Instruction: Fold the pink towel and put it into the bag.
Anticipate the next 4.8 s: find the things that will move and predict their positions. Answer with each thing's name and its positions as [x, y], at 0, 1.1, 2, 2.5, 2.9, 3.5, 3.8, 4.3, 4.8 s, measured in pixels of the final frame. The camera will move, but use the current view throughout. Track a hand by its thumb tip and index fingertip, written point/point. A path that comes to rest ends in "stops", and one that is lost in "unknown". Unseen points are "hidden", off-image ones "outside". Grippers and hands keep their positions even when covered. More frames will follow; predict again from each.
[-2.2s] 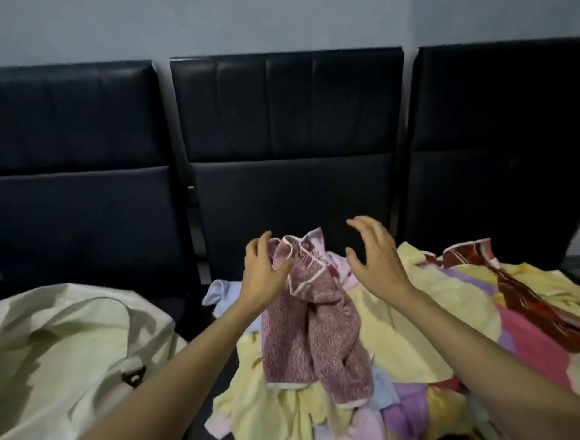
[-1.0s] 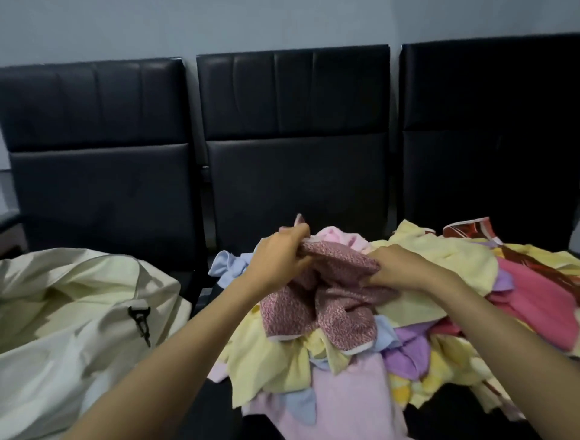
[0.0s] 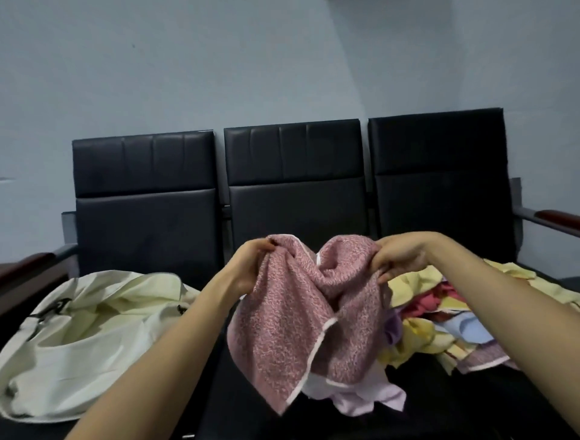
speckled pink towel: [308, 313] [312, 280] [314, 292] [315, 280] [319, 294] [323, 305] [316, 289] [324, 309] [325, 317]
left hand: [278, 252]/[284, 256] [310, 328]/[319, 311] [262, 276]/[270, 280] [308, 308]/[303, 296] [296, 322]/[295, 312] [298, 307]/[284, 306] [282, 269]/[283, 268] [272, 325]/[254, 327] [292, 273]/[289, 278]
right hand: [372, 277]/[362, 272] [320, 344]/[327, 315] [351, 314]/[336, 302] [332, 306]/[328, 300] [367, 284]/[359, 281] [338, 312]/[346, 305] [341, 286]/[344, 288] [371, 313]/[376, 318] [356, 266]/[357, 269]

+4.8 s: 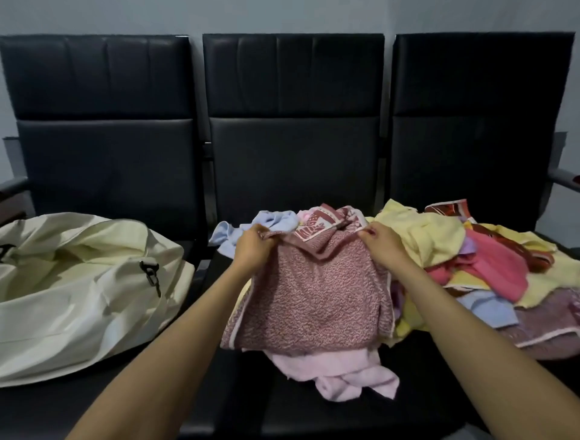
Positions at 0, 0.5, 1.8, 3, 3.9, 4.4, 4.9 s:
speckled pink towel: [315, 286] [312, 288] [310, 280] [310, 207] [299, 237] [293, 187] [296, 318]
left hand: [279, 233]/[276, 238] [257, 255]/[260, 253] [258, 222]/[252, 229] [186, 92]/[192, 89] [195, 121]/[191, 123] [169, 138]/[166, 142] [208, 272]/[199, 279]
right hand: [359, 229]/[359, 232] [350, 259]/[352, 265] [347, 221]/[352, 221] [435, 84]/[441, 78] [415, 99]/[415, 99] [424, 119]/[417, 119] [370, 256]/[369, 256]

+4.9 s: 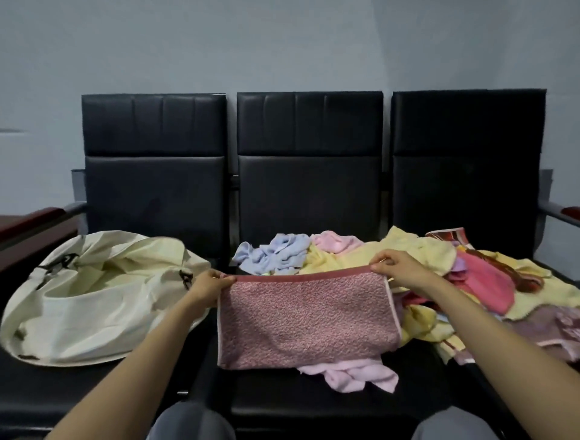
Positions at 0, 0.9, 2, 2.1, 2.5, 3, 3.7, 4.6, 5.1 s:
speckled pink towel: [308, 319] [310, 327] [308, 244] [312, 239] [313, 260] [301, 298] [338, 297] [343, 295] [338, 261]
left hand: [236, 279]/[229, 283] [239, 297]/[234, 304] [228, 204]/[223, 207] [230, 197]/[224, 202] [232, 214]/[218, 215] [234, 260]/[223, 258] [348, 249]/[348, 249] [338, 278]/[325, 278] [330, 240]/[329, 241]
right hand: [371, 268]/[370, 268] [356, 274]/[359, 276] [393, 202]/[396, 205] [398, 195]/[403, 202] [387, 222]/[392, 224] [362, 259]/[367, 257] [371, 255]/[356, 268] [369, 284]/[362, 271] [365, 250]/[353, 252]

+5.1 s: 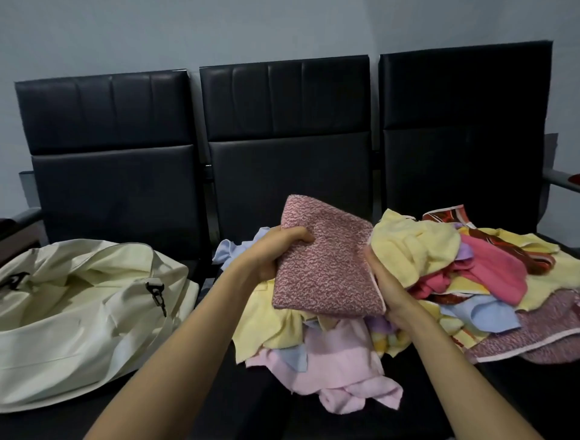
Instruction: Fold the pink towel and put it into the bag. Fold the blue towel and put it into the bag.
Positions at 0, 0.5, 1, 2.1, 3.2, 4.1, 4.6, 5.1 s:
speckled pink towel: [326, 261] [321, 274] [313, 271] [259, 249] [97, 293] [86, 285] [90, 283] [84, 284]
left hand: [315, 239]/[315, 239] [291, 277]/[283, 240] [283, 288]/[276, 249] [218, 253]/[203, 247] [66, 297]/[58, 285] [70, 299]/[63, 297] [84, 301]/[75, 284] [117, 266]/[128, 260]
right hand: [357, 247]/[344, 248] [348, 273]/[347, 243] [344, 282]/[340, 247] [303, 234]/[304, 216] [102, 289]/[104, 291] [102, 285]/[104, 274] [112, 287]/[110, 278] [163, 249]/[162, 238]

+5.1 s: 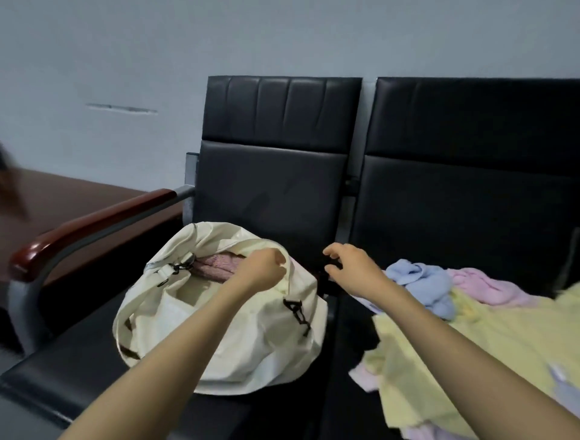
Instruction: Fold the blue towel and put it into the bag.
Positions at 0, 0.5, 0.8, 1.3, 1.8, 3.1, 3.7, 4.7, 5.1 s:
light blue towel: [420, 285] [420, 285] [420, 285] [423, 292] [520, 291] [549, 335] [550, 334] [525, 340] [551, 363]
left hand: [279, 267]/[286, 263] [498, 349]/[499, 347] [471, 334]/[458, 313] [483, 328]/[492, 327] [548, 245]/[523, 237] [457, 323]/[440, 323] [530, 283]/[511, 283] [476, 253]/[470, 262] [542, 308]/[530, 310]
right hand: [326, 263]/[322, 249] outside [569, 359]/[556, 337] [485, 327]/[467, 295] [574, 267]/outside outside outside [568, 316]/[558, 290] [559, 315]/[565, 311]

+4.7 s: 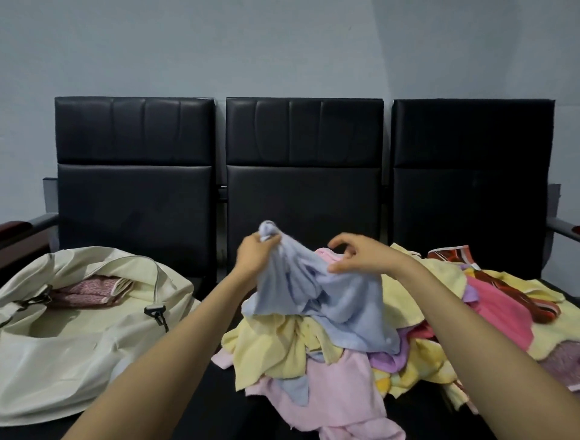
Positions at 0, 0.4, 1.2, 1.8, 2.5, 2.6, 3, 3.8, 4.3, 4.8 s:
light blue towel: [322, 292] [334, 304] [326, 299] [324, 301] [300, 257] [303, 260] [302, 270] [304, 250] [333, 251] [313, 224]
left hand: [279, 235]/[279, 243] [320, 266]/[316, 270] [308, 250]/[308, 256] [306, 256]/[311, 269] [232, 177]/[243, 176] [233, 168]/[244, 167] [215, 195]/[225, 195] [192, 169]/[204, 165] [203, 117]/[208, 109] [216, 138]/[208, 141]
right hand: [326, 268]/[328, 252] [321, 269]/[327, 265] [327, 261]/[323, 255] [312, 252]/[312, 257] [366, 216]/[375, 226] [388, 206]/[390, 212] [400, 178]/[386, 187] [432, 145]/[430, 135] [493, 91]/[489, 91] [429, 138]/[425, 146]

